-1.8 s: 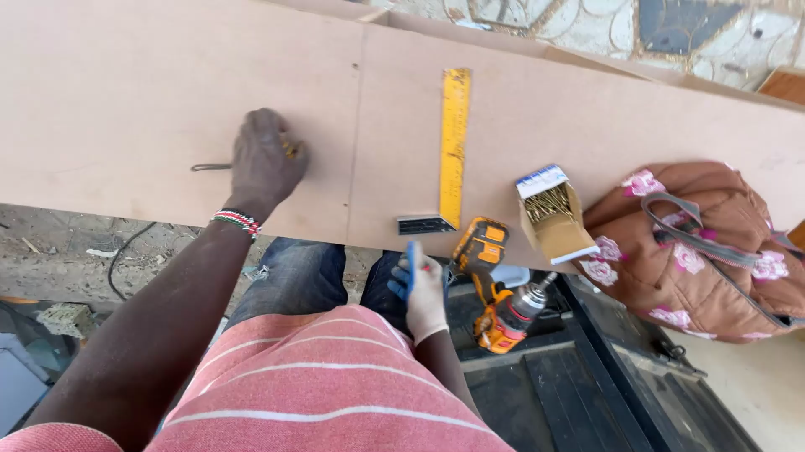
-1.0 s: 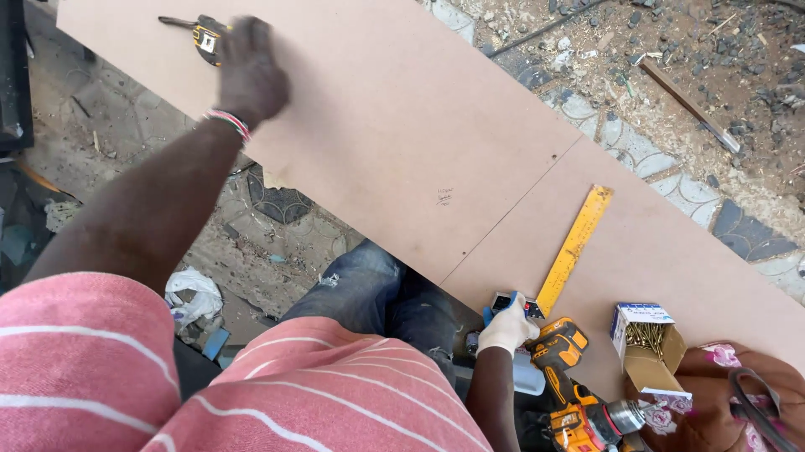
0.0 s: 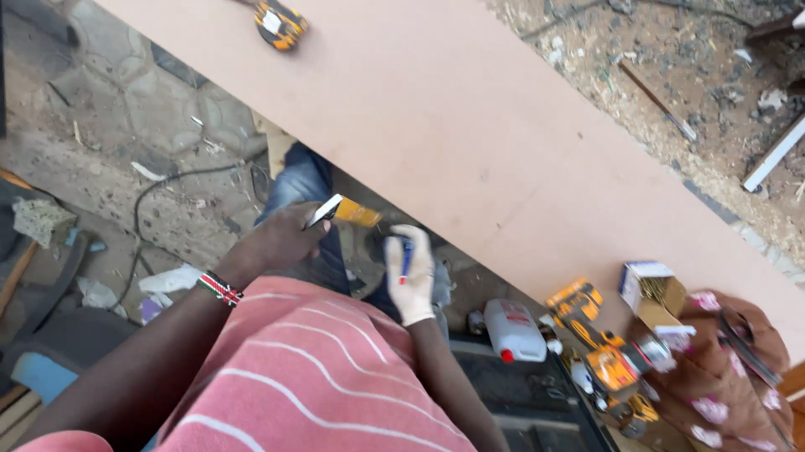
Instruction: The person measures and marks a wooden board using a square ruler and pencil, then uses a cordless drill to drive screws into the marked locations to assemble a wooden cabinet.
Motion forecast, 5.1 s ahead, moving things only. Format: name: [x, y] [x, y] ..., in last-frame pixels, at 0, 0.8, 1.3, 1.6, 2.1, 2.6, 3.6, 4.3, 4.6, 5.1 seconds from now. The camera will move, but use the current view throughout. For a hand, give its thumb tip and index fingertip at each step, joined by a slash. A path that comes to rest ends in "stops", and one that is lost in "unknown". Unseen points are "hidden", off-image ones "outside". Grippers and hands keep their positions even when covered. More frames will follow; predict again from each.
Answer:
yellow try square ruler: [353, 212] [394, 7] [394, 7] [392, 3] stops
blue pencil with red end: [406, 260] [422, 94] [423, 96] [428, 62] outside outside outside [374, 59] [348, 93] [391, 37]
left hand: [332, 222]/[335, 215] outside outside outside outside outside outside outside outside outside
right hand: [394, 240]/[394, 227] [399, 87]/[437, 77] [402, 88]/[440, 78] [425, 49]/[452, 36] outside outside outside [377, 57]/[379, 42] [350, 91]/[349, 75] [397, 24]/[393, 10]

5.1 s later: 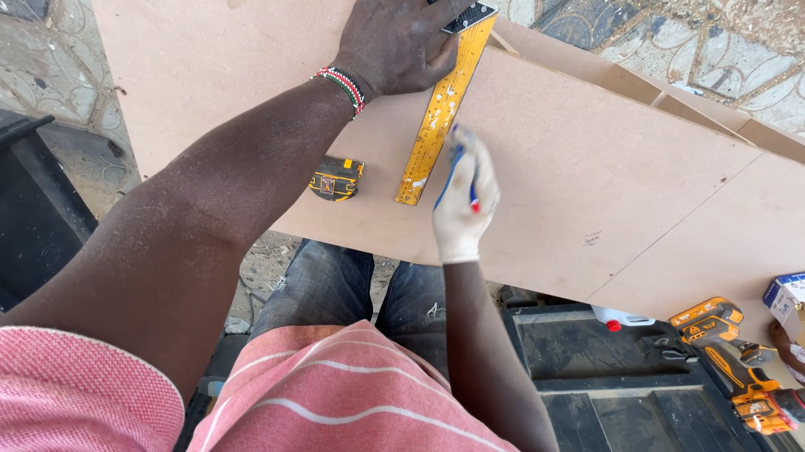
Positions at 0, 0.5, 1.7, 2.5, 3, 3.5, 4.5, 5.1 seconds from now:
yellow try square ruler: [444, 105] [443, 104] [532, 203] [663, 303] outside outside outside outside
blue pencil with red end: [467, 173] [538, 112] [609, 221] outside outside outside outside outside
left hand: [452, 38]/outside [455, 34]/outside [547, 160]/[562, 122] [683, 271]/[690, 242] outside outside outside outside
right hand: [471, 157]/[459, 133] [546, 98]/[535, 66] [583, 222]/[608, 226] outside outside outside/[803, 324] outside outside

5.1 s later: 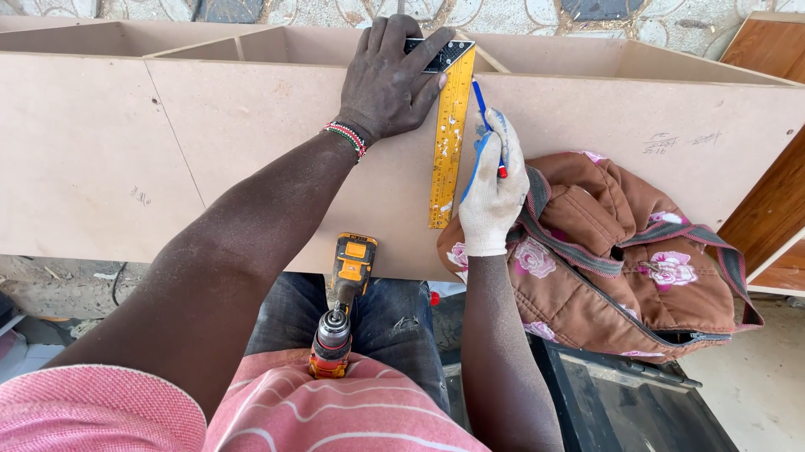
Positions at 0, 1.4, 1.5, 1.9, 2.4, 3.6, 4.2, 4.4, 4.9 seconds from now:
yellow try square ruler: [450, 132] [449, 134] [449, 134] [448, 134] [449, 134] hidden [61, 176] [68, 179] [74, 166]
blue pencil with red end: [487, 126] [465, 240] [466, 240] [477, 184] [491, 123] [463, 201] [363, 207] [229, 204] [234, 190]
right hand: [498, 141]/[496, 116] [473, 242]/[462, 230] [473, 240]/[465, 230] [489, 187]/[469, 175] [503, 135]/[497, 110] [460, 223]/[452, 196] [327, 244]/[324, 217] [188, 288]/[184, 243] [190, 228]/[218, 194]

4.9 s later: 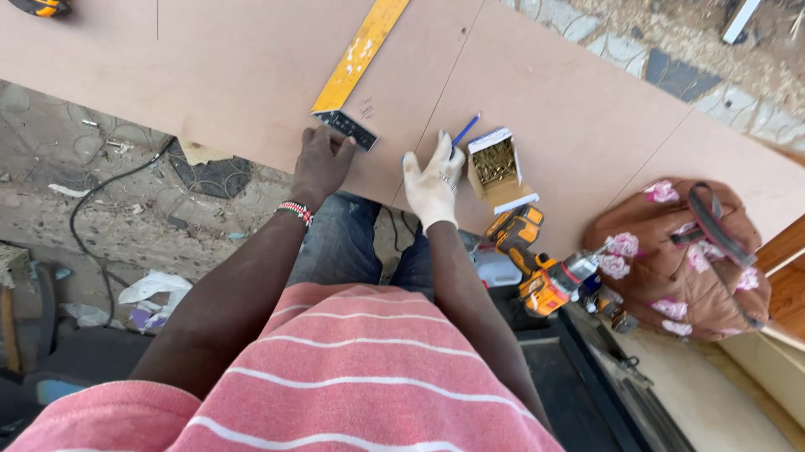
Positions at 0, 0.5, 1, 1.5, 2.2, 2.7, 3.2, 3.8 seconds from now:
yellow try square ruler: [357, 58] [373, 44] stops
orange cordless drill: [538, 264] [538, 264] [538, 264] [538, 264] [538, 264] [538, 264] [544, 266] [373, 331]
left hand: [353, 143]/[341, 148] [396, 159]/[384, 167] [400, 157]/[392, 162] [407, 161]/[399, 166] [490, 196]/[496, 197] [395, 224]/[393, 231] [309, 205]/[309, 206] [116, 189]/[131, 175]
right hand: [409, 157]/[443, 133] [488, 183]/[500, 166] [482, 160]/[506, 166] [514, 174]/[512, 173] [505, 193]/[500, 192] [469, 278]/[489, 270] [545, 237]/[545, 244] [370, 315]/[362, 323]

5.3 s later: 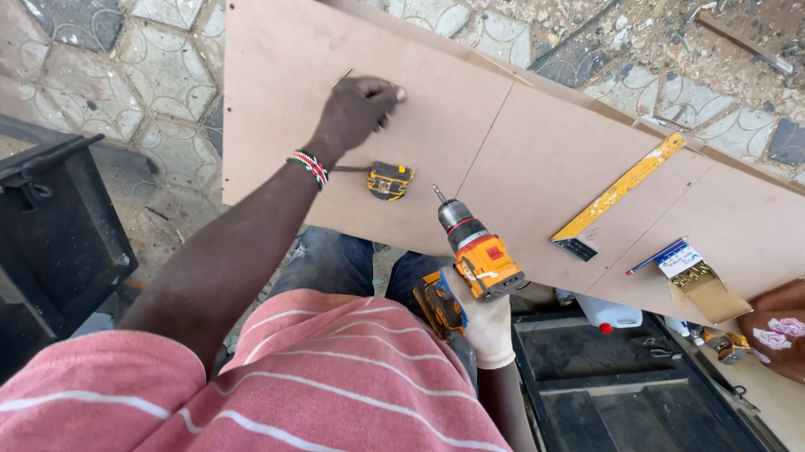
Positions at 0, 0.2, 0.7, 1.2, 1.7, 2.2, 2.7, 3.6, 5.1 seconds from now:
orange cordless drill: [468, 266] [491, 247] [554, 212] [551, 209] [535, 191] [539, 168] [529, 182] [528, 171] [528, 170]
brass screw: hidden [462, 150] [495, 143] [504, 135] hidden hidden hidden hidden hidden
left hand: [401, 94]/[399, 104] [463, 118]/[473, 128] [507, 113]/[521, 124] [525, 106]/[536, 120] [511, 115]/[522, 122] [514, 103]/[526, 103] [507, 120]/[520, 117] [505, 120]/[518, 119] [510, 115]/[521, 115]
right hand: [446, 271]/[461, 268] [464, 261]/[465, 251] [503, 223]/[522, 217] [503, 226]/[521, 214] [493, 206]/[525, 184] [497, 189]/[507, 183] [487, 199]/[499, 191] [491, 194]/[499, 193] [495, 193]/[509, 189]

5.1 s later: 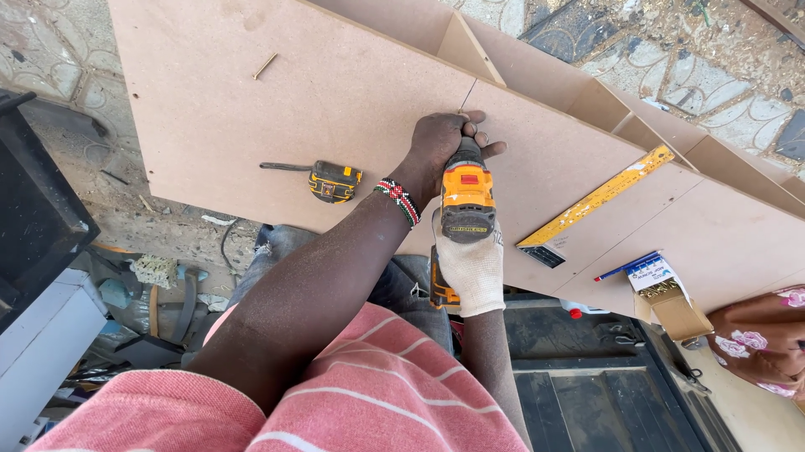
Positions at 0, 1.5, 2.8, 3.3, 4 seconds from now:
orange cordless drill: [465, 203] [461, 202] [467, 203] [462, 218] [504, 268]
left hand: [466, 120]/[482, 116] [517, 102]/[472, 58] [519, 100]/[470, 84] [516, 102]/[478, 83] [516, 86]/[467, 83]
right hand: [439, 213]/[459, 206] [436, 217]/[456, 205] [441, 207]/[467, 189] [442, 217]/[459, 206] [494, 263]/[511, 254]

